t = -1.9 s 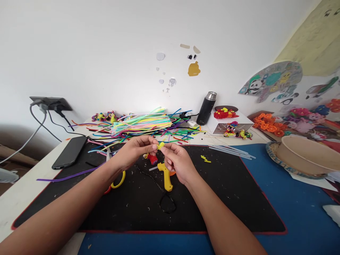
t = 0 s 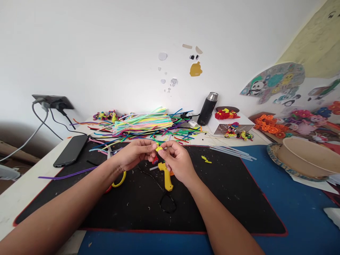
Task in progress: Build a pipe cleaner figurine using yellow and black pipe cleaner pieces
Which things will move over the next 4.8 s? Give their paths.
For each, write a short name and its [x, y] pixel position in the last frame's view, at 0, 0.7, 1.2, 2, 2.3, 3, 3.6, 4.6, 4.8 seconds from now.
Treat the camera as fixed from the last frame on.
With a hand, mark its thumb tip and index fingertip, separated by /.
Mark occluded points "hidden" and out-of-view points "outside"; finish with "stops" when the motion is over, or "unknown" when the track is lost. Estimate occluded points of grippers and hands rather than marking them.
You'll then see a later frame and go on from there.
left hand: [159, 146]/[156, 151] [159, 149]/[155, 153] [160, 147]/[156, 151] [155, 147]/[155, 148] [157, 146]/[157, 145] [156, 139]/[150, 143] [160, 154]/[157, 150] stops

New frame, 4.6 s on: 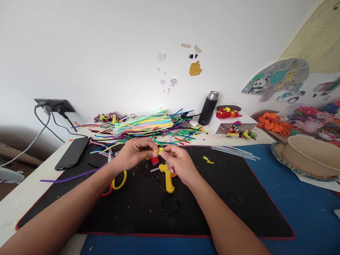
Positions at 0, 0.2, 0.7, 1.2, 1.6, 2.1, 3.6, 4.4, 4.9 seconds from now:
left hand: [160, 154]/[158, 153] [160, 153]/[158, 153] [160, 152]/[159, 151] [158, 152]/[158, 152] [158, 156]/[158, 155] [160, 159]/[158, 158] [161, 154]/[159, 149] [155, 145]/[158, 151] [159, 152]/[162, 151]

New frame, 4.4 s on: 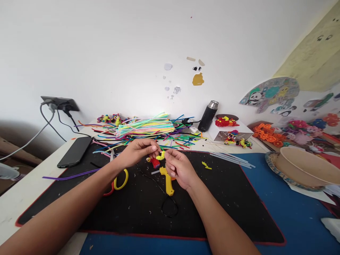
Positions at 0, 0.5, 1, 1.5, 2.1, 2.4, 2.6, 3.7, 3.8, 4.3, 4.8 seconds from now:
left hand: [159, 149]/[160, 154] [162, 155]/[165, 154] [159, 151]/[161, 150] [160, 153]/[161, 152] [161, 153]/[160, 153] [162, 154]/[158, 155] [163, 154]/[159, 154] [164, 154]/[160, 152] [163, 153]/[159, 152] [161, 153]/[159, 153] [160, 153]/[161, 152]

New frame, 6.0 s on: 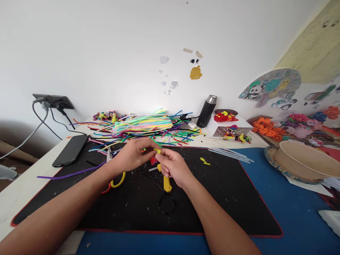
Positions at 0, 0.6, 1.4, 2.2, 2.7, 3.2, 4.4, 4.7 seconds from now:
left hand: [157, 151]/[159, 152] [157, 151]/[160, 152] [157, 150]/[158, 151] [159, 150]/[159, 151] [157, 150]/[157, 149] [157, 150]/[158, 151] [173, 140]/[174, 143] [134, 121]/[135, 120]
right hand: [155, 154]/[158, 158] [154, 155]/[158, 159] [156, 152]/[157, 157] [156, 151]/[158, 157] [155, 154]/[156, 159] [155, 153]/[155, 157] [181, 136]/[178, 140] [177, 137]/[175, 142]

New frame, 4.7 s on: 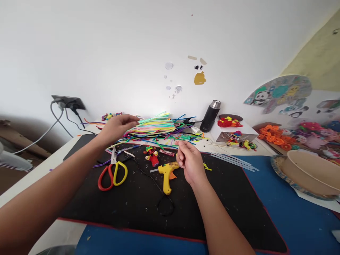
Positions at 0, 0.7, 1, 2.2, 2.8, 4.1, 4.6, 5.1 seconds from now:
long yellow pipe cleaner: hidden hidden hidden hidden hidden [165, 120] [148, 149] [146, 157]
left hand: [138, 123]/[139, 122] [118, 145]/[116, 146] [121, 140]/[120, 143] [152, 125]/[152, 125] [155, 119]/[152, 122] [171, 119]/[162, 127] [161, 152]/[155, 160] [167, 176]/[166, 180]
right hand: [178, 140]/[176, 145] [165, 146]/[165, 151] [162, 147]/[162, 153] [156, 156]/[154, 159] [152, 160]/[151, 160] [154, 156]/[153, 158] [171, 142]/[167, 149] [177, 139]/[171, 146]

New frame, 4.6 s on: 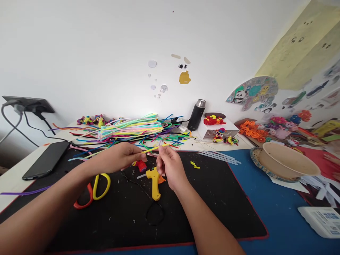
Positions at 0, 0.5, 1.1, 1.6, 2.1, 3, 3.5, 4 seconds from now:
long yellow pipe cleaner: [133, 154] [131, 164] [96, 151] [56, 98] outside outside [22, 83] [112, 121]
scissors with red and yellow handles: [93, 186] [93, 186] [93, 186] [93, 186] [86, 183] [92, 188] [118, 173] [145, 154]
left hand: [149, 156]/[142, 166] [155, 183]/[155, 187] [154, 152]/[155, 149] [92, 102]/[102, 113] [71, 96]/[88, 110] outside/[19, 95] [78, 102]/[97, 117] [123, 125]/[129, 136]
right hand: [158, 145]/[155, 152] [164, 142]/[159, 149] [159, 145]/[158, 160] [142, 157]/[137, 165] [68, 207]/[90, 185] [81, 204]/[86, 194] [107, 182]/[116, 176] [143, 156]/[142, 157]

